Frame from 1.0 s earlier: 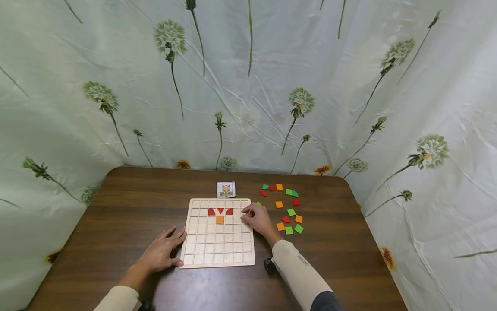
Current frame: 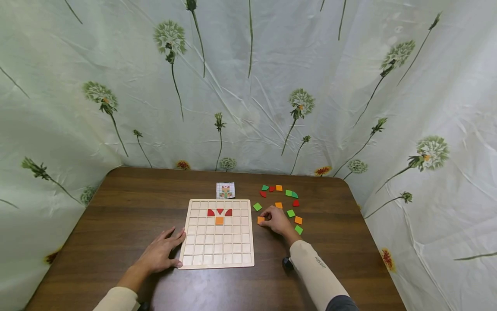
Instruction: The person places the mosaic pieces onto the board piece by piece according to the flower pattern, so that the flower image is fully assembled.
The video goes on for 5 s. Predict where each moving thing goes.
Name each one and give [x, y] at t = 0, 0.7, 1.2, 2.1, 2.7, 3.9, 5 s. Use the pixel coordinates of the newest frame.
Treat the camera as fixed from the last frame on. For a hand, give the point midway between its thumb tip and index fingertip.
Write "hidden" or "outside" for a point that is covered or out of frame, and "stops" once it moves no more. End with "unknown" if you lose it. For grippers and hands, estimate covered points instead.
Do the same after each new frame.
orange square tile: [261, 220] [259, 220] [254, 216] [233, 216] [228, 219] stops
right hand: [258, 223] [257, 221] [252, 216] [231, 216] [226, 219] [226, 219] [258, 221]

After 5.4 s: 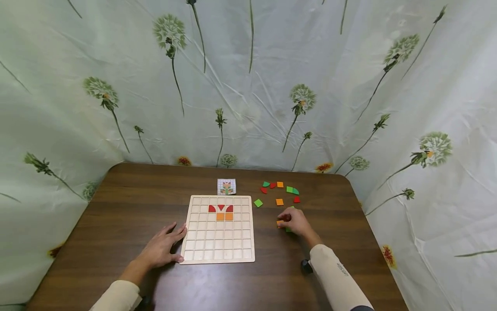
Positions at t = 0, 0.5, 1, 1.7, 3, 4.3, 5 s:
orange square tile: [280, 224] [280, 224] [280, 224] [280, 223] [266, 215] [229, 214] [216, 214]
right hand: [275, 223] [276, 226] [276, 226] [275, 226] [264, 216] [226, 215] [213, 214]

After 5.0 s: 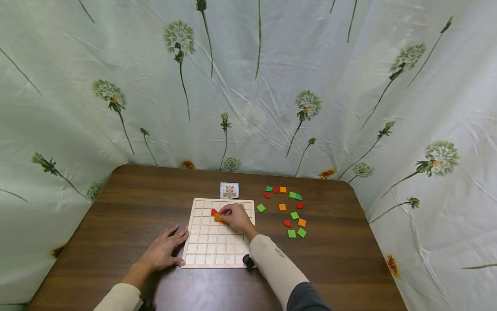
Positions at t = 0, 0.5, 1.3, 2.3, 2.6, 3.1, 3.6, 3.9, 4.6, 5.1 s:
right hand: [216, 218] [212, 219] [212, 221] [211, 221] [212, 221] [218, 219] [247, 211] [263, 209] [279, 209] [279, 209]

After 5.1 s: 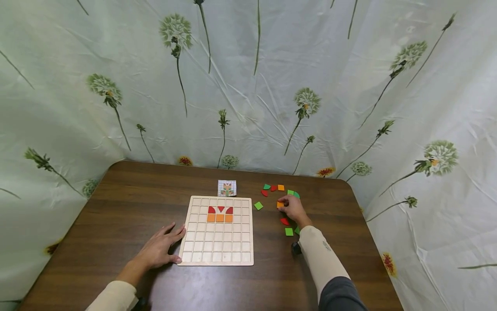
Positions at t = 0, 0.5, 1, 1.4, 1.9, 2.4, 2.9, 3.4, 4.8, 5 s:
orange square tile: [280, 205] [280, 205] [278, 204] [271, 205] [255, 212] [241, 218] [228, 224] [221, 226] stops
right hand: [277, 207] [277, 206] [276, 205] [268, 207] [254, 213] [239, 218] [227, 223] [219, 226] stops

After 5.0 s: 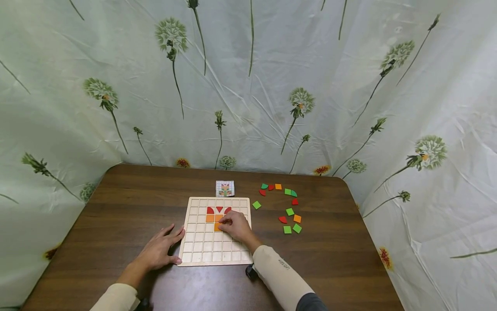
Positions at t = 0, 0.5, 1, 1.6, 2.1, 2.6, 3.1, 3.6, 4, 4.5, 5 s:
right hand: [215, 227] [215, 228] [215, 228] [218, 227] [243, 214] [275, 198] [290, 194] stops

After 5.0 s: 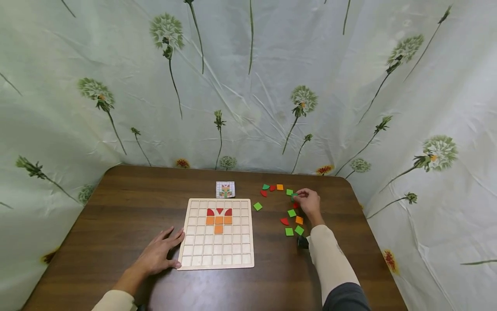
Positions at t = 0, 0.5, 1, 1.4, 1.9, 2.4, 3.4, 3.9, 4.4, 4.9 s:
dark green quarter-circle tile: [294, 196] [282, 203] [270, 208] [259, 214] [247, 219] [236, 226] [227, 230] stops
right hand: [294, 197] [280, 203] [268, 209] [258, 213] [245, 218] [235, 224] [226, 229] stops

